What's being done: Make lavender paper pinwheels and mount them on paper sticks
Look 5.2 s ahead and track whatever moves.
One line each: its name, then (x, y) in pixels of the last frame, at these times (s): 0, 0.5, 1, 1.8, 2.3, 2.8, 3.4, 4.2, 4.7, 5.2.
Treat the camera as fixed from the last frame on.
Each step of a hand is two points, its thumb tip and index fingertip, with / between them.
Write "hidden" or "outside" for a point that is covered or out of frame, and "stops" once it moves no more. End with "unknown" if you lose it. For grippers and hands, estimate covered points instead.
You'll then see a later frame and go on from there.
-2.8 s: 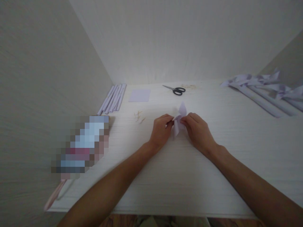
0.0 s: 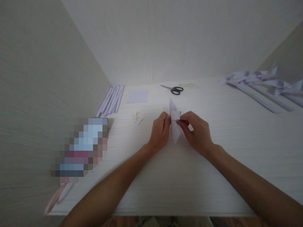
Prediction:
lavender paper pinwheel head: (175, 121) (178, 126) (175, 122) (172, 121) (172, 120) (174, 122) (169, 118) (175, 124) stops
left hand: (171, 116)/(169, 125) (174, 118)/(172, 126) (173, 117)/(171, 125) (173, 120)/(172, 124) (179, 123)/(173, 126) (184, 121)/(181, 127) (172, 119)/(170, 122) (174, 120)/(181, 124) (171, 120)/(176, 126) (171, 121)/(172, 127)
right hand: (179, 121)/(178, 123) (178, 121)/(177, 127) (179, 121)/(177, 123) (189, 114)/(187, 116) (181, 124)/(175, 119) (178, 121)/(177, 120) (184, 118)/(193, 108) (180, 128)/(177, 128) (179, 126)/(176, 126) (178, 125)/(177, 126)

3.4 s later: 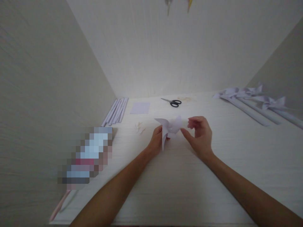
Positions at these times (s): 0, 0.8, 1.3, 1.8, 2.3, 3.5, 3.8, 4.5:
lavender paper pinwheel head: (168, 129) (174, 135) (174, 134) (174, 134) (173, 134) (175, 136) (176, 136) (180, 130)
left hand: (171, 130)/(169, 133) (173, 131)/(179, 134) (171, 131)/(175, 136) (170, 131)/(171, 137) (170, 132)/(173, 138) (178, 131)/(178, 138) (178, 132)/(172, 137) (166, 123)/(169, 131)
right hand: (181, 129)/(189, 121) (178, 138)/(176, 138) (178, 136)/(174, 136) (177, 135)/(175, 136) (176, 136)/(175, 136) (176, 137)/(176, 132) (177, 139)/(178, 134) (181, 132)/(178, 128)

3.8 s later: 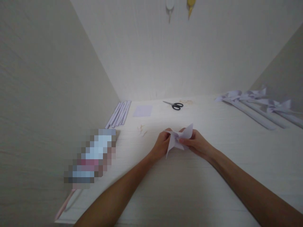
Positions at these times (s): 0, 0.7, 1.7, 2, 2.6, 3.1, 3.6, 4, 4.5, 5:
lavender paper pinwheel head: (178, 139) (182, 133) (187, 128) (187, 129) (198, 121) (197, 121) (196, 124) (195, 124) (202, 122) (206, 125)
rolled lavender paper stick: (127, 113) (127, 113) (129, 106) (128, 106) (162, 117) (172, 143) (173, 148) (174, 151) (178, 160) (186, 170)
left hand: (179, 135)/(173, 139) (168, 125)/(170, 134) (128, 111)/(127, 108) (129, 111)/(127, 108) (165, 114)/(165, 110) (172, 124)/(175, 124) (168, 126)/(177, 127) (171, 126)/(180, 130) (179, 130)/(181, 134) (187, 139)/(186, 140)
right hand: (178, 141)/(179, 137) (182, 135)/(180, 131) (185, 132)/(183, 128) (185, 131)/(183, 128) (198, 124)/(198, 123) (197, 124)/(197, 124) (196, 123)/(193, 124) (195, 123)/(193, 125) (201, 121)/(199, 122) (204, 122)/(202, 123)

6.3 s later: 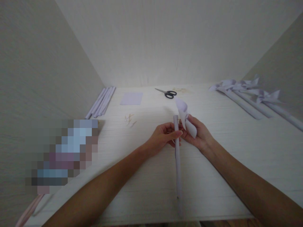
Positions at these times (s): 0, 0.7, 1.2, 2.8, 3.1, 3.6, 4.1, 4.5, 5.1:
lavender paper pinwheel head: (185, 117) (180, 118) (180, 119) (178, 121) (178, 121) (177, 121) (177, 120) (177, 119) (164, 109)
rolled lavender paper stick: (178, 164) (178, 164) (177, 165) (176, 166) (176, 166) (176, 167) (177, 168) (176, 167) (171, 155)
left hand: (183, 132)/(180, 132) (183, 132)/(180, 134) (182, 131)/(181, 134) (182, 133)/(179, 136) (183, 134)/(180, 136) (182, 133)/(179, 135) (183, 132)/(180, 134) (183, 131)/(181, 133) (169, 120)/(169, 122)
right hand: (185, 115)/(184, 118) (183, 117)/(178, 117) (183, 118)/(179, 119) (180, 120)/(179, 122) (180, 120)/(179, 121) (179, 121)/(179, 123) (178, 120)/(178, 123) (179, 119)/(178, 122) (180, 122)/(173, 119)

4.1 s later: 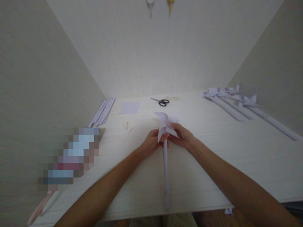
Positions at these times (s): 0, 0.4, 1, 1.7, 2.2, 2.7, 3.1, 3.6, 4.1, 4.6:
lavender paper pinwheel head: (166, 125) (167, 124) (155, 116) (143, 114) (145, 115) (151, 107) (154, 107) (163, 110) stops
rolled lavender paper stick: (166, 165) (166, 165) (162, 155) (157, 141) (161, 142) (164, 140) (164, 142) (165, 146) stops
left hand: (170, 134)/(169, 137) (170, 133)/(170, 136) (159, 124)/(160, 126) (152, 121)/(152, 123) (153, 121)/(155, 121) (164, 129)/(163, 132) (165, 130)/(164, 133) (170, 135)/(167, 139) stops
right hand: (168, 124)/(168, 127) (168, 123)/(168, 127) (168, 126)/(163, 124) (158, 161)/(158, 154) (166, 159)/(163, 149) (166, 157)/(164, 147) (169, 144)/(177, 129) (165, 107)/(166, 107) (162, 109)/(167, 114) (162, 111)/(167, 113)

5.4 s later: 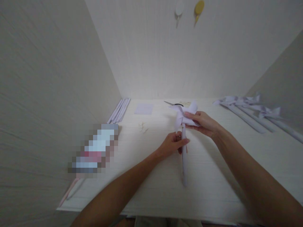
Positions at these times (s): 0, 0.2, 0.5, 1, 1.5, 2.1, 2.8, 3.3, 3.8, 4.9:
lavender paper pinwheel head: (184, 115) (183, 114) (178, 113) (171, 110) (170, 112) (171, 113) (178, 111) (234, 97) (258, 99) (254, 104)
rolled lavender paper stick: (184, 151) (184, 149) (182, 147) (180, 143) (182, 141) (181, 141) (190, 140) (245, 122) (274, 121) (269, 126)
left hand: (191, 139)/(185, 142) (190, 138)/(184, 141) (186, 135)/(182, 138) (182, 131)/(178, 135) (185, 133)/(181, 138) (186, 134)/(183, 141) (185, 133)/(181, 139) stops
right hand: (183, 113)/(187, 118) (187, 111)/(188, 114) (198, 113)/(196, 115) (182, 157)/(184, 152) (188, 156)/(186, 151) (189, 155)/(187, 154) (196, 153)/(194, 153) (247, 133)/(248, 138) (275, 131)/(273, 134) (275, 135)/(275, 139)

